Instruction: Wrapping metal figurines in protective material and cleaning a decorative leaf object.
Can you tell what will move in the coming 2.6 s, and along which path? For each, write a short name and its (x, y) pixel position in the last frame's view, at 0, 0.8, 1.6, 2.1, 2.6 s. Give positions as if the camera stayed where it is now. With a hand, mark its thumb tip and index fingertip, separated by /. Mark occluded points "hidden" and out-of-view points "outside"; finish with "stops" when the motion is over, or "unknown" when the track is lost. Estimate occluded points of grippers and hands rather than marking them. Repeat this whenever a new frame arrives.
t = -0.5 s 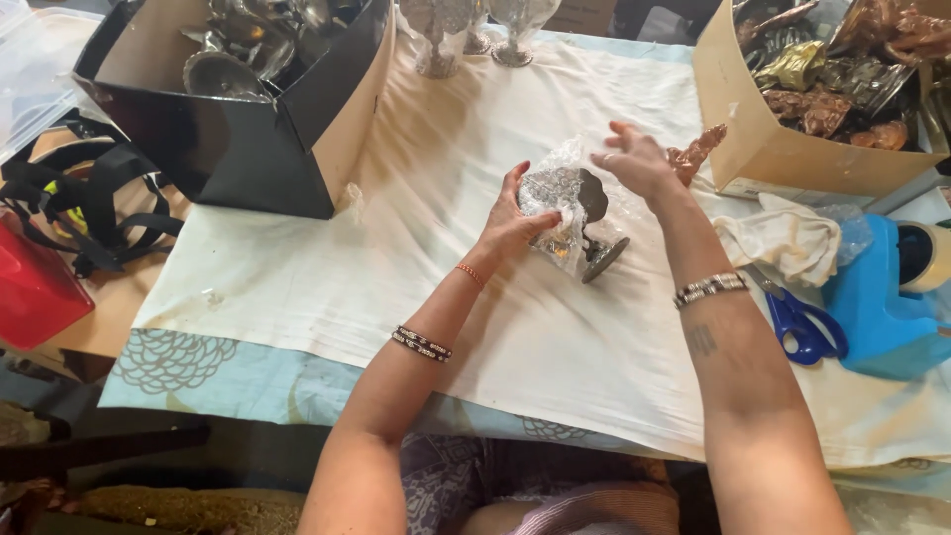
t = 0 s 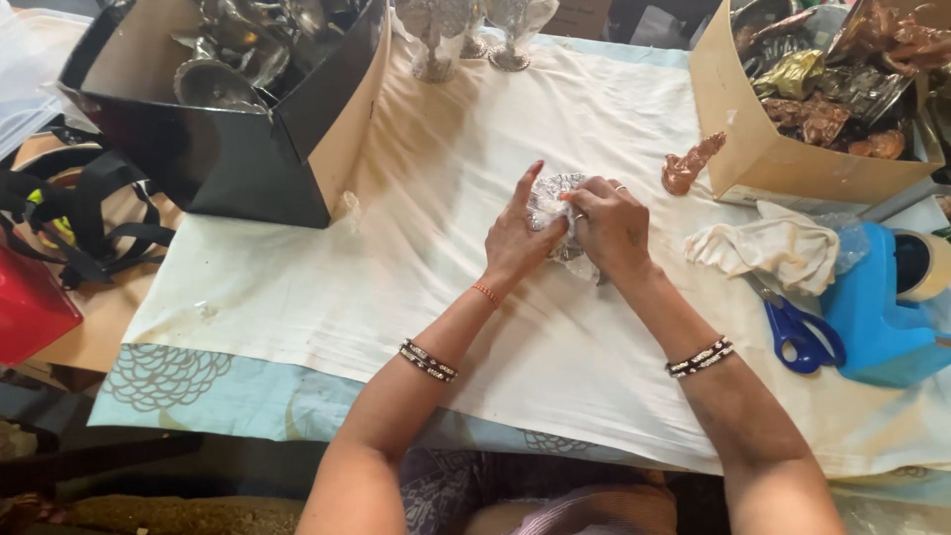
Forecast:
clear plastic wrap: (559, 202) (571, 212) (570, 210) (565, 215) (570, 224)
left hand: (564, 222)/(541, 163) (564, 222)/(563, 208) (567, 230)/(573, 203) (568, 213)/(548, 167) (575, 239)/(572, 211)
right hand: (573, 205)/(566, 199) (631, 178)/(629, 182) (582, 232)/(576, 218) (586, 231)/(578, 216) (592, 235)/(594, 217)

